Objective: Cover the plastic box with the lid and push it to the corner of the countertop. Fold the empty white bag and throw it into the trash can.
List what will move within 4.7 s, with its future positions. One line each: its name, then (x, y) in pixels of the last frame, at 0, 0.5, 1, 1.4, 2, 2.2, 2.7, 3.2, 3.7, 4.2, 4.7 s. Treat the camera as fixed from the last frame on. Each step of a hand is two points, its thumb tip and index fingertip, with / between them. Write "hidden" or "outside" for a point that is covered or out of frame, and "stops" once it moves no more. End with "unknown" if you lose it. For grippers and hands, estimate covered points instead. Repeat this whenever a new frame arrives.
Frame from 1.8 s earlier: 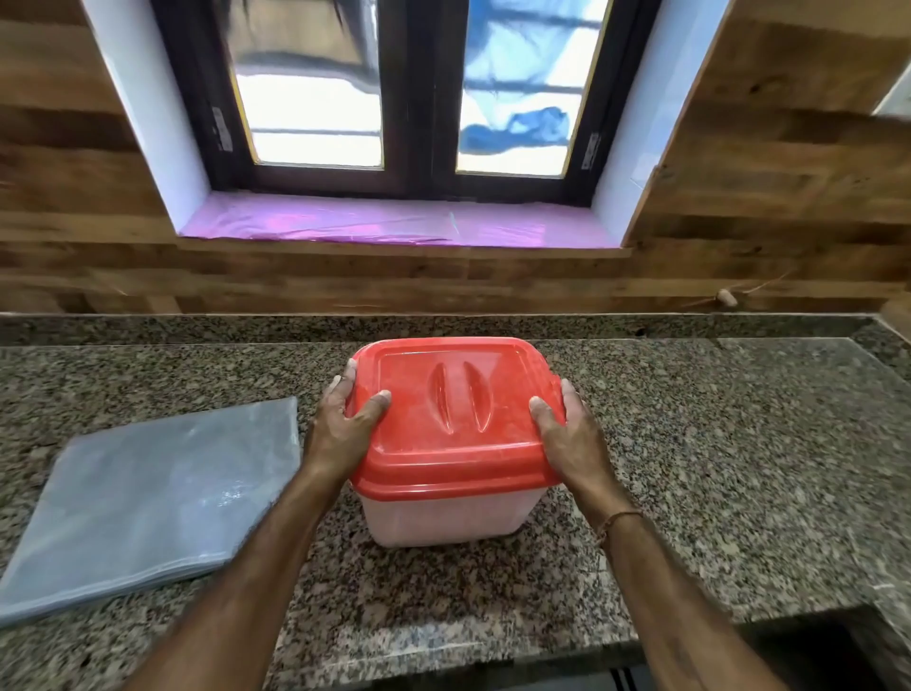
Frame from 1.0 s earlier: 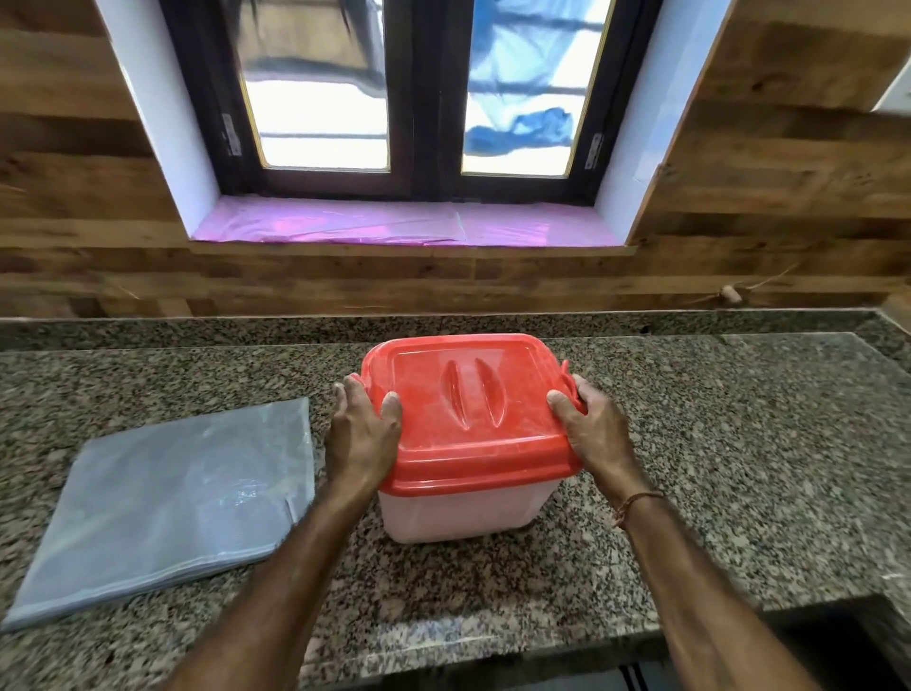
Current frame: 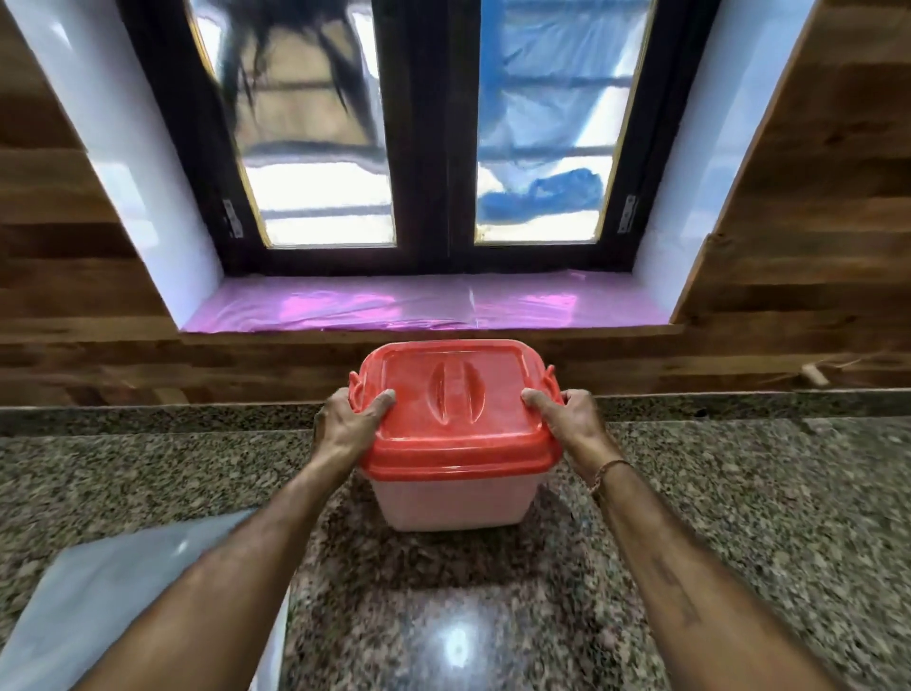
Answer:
white plastic bag: (121, 598) (121, 598) (166, 632) (195, 645) (196, 661) (195, 672) (185, 674) (188, 506) outside (255, 685) outside
left hand: (392, 391)/(375, 399) (389, 365)/(369, 372) (159, 608)/(107, 590) (97, 687)/(68, 657) (142, 552)/(145, 553) (137, 563)/(128, 583) (118, 593)/(95, 610) (35, 539)/(32, 571) outside outside outside
right hand: (521, 391)/(530, 415) (518, 373)/(525, 386) (282, 612)/(310, 590) (269, 647)/(277, 629) (274, 567)/(283, 572) (268, 615)/(276, 636) (234, 661)/(220, 677) (235, 501)/(237, 522) outside outside (228, 666)/outside

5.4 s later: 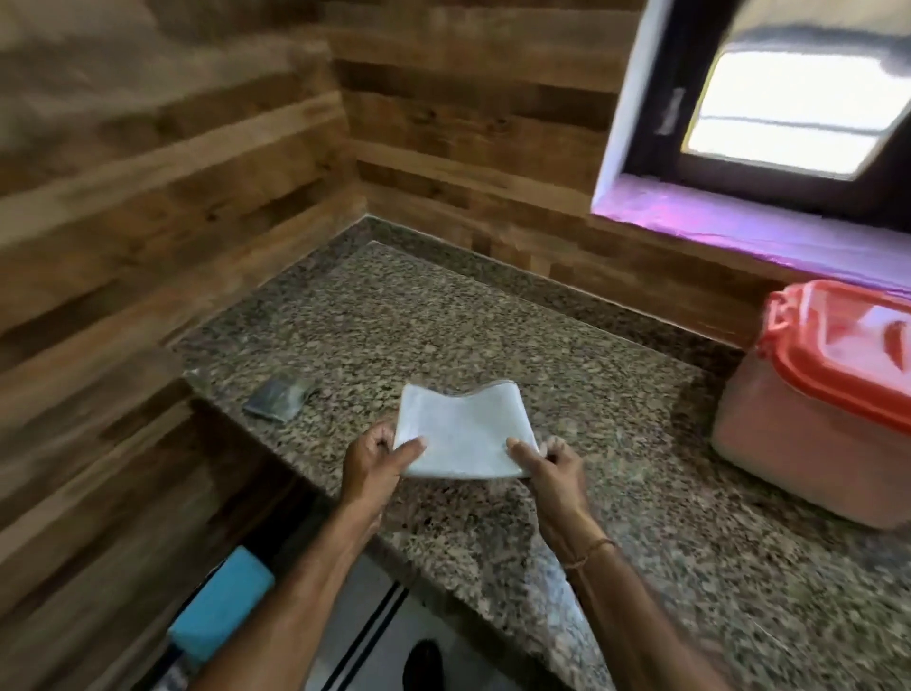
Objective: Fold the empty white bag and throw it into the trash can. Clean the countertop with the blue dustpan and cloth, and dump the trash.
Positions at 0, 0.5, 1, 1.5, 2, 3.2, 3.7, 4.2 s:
white plastic bag: (463, 435) (235, 575) (151, 690) (203, 690) (218, 642) hidden hidden hidden
blue dustpan: (221, 606) (221, 606) (221, 606) (246, 592) (323, 556) (348, 579) (425, 643) outside
small grey cloth: (280, 396) (280, 396) (280, 396) hidden hidden (304, 391) (441, 483) (524, 497)
left hand: (423, 444)/(415, 446) (182, 615)/(189, 608) outside outside (179, 652)/(179, 668) (310, 400)/(291, 380) (424, 491)/(430, 469) (516, 510)/(513, 495)
right hand: (508, 449)/(528, 460) (276, 555)/(283, 558) (171, 644)/(185, 645) (243, 653)/(268, 616) (291, 607)/(306, 596) (334, 596)/(341, 619) (384, 690)/outside outside

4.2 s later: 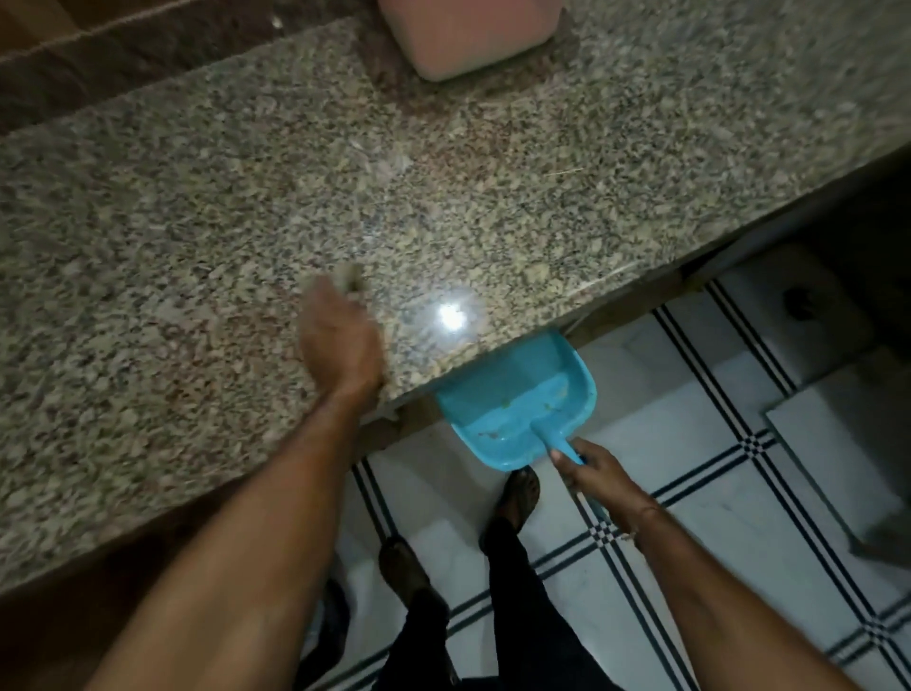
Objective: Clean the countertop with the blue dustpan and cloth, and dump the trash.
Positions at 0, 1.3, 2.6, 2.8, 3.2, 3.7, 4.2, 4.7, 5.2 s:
blue dustpan: (518, 400) (595, 356) (659, 338) (643, 340) (630, 354) (623, 356) (626, 346) (635, 345) (601, 362)
small grey cloth: (343, 282) (412, 104) (676, 197) (613, 260) (517, 179) (489, 250) (425, 294) (570, 214) (602, 274)
left hand: (350, 297)/(334, 291) (409, 117)/(396, 98) (665, 203)/(688, 192) (609, 257)/(624, 251) (510, 185)/(514, 166) (479, 275)/(477, 249) (432, 310)/(419, 297) (559, 209)/(552, 207) (585, 280)/(584, 273)
right hand: (551, 456)/(555, 465) (609, 400)/(608, 411) (662, 395)/(655, 412) (656, 402)/(652, 401) (666, 423)/(659, 426) (654, 424)/(644, 426) (648, 414)/(640, 413) (664, 413)/(653, 411) (622, 416)/(618, 417)

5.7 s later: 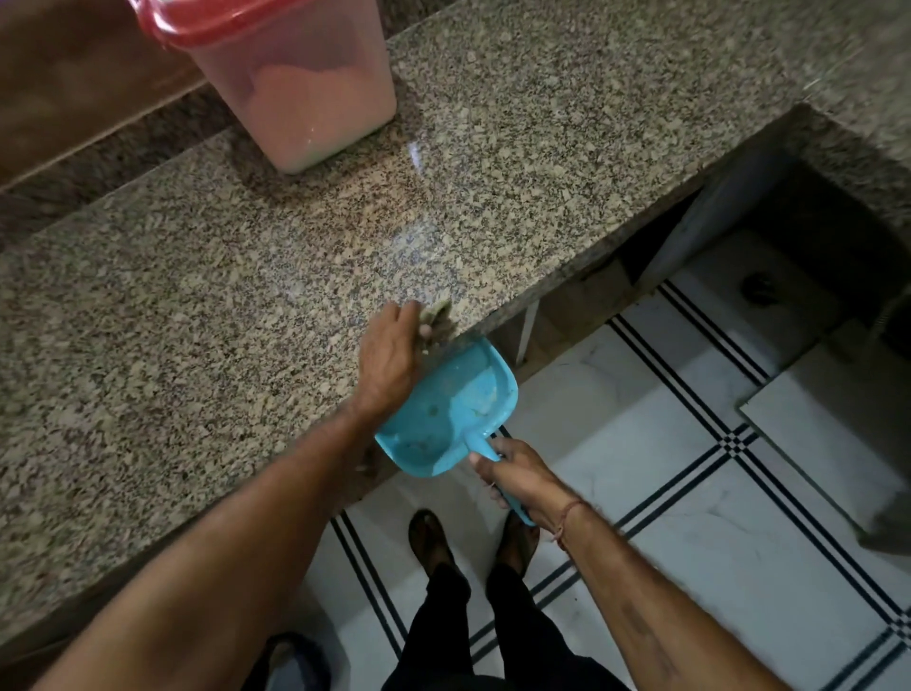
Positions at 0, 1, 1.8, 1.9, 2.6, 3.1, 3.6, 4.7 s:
blue dustpan: (450, 407) (452, 404) (355, 507) (319, 549) (278, 683) stops
small grey cloth: (431, 321) (441, 326) (255, 553) (203, 637) outside outside outside outside
left hand: (429, 323)/(422, 327) (445, 333)/(435, 327) (264, 552)/(258, 558) (213, 630)/(204, 638) outside outside outside outside
right hand: (472, 453)/(471, 454) (471, 452)/(470, 451) (349, 594)/(356, 595) (308, 649)/(316, 654) outside outside outside/(281, 679) outside

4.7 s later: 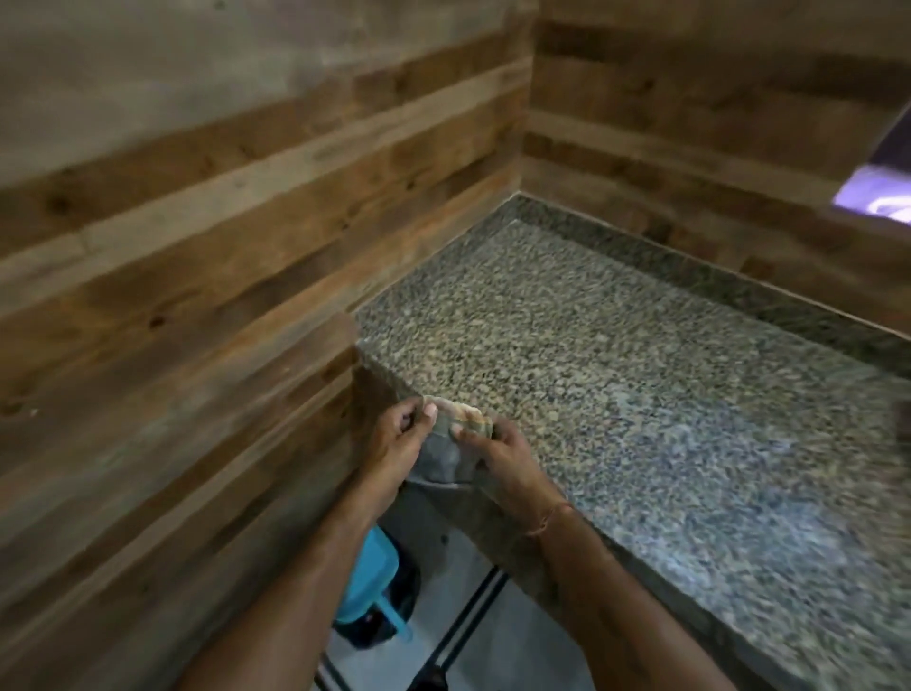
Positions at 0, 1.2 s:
small grey cloth: (450, 442) (462, 362)
left hand: (434, 406)/(444, 413) (455, 358)/(455, 334)
right hand: (455, 434)/(447, 425) (501, 354)/(504, 333)

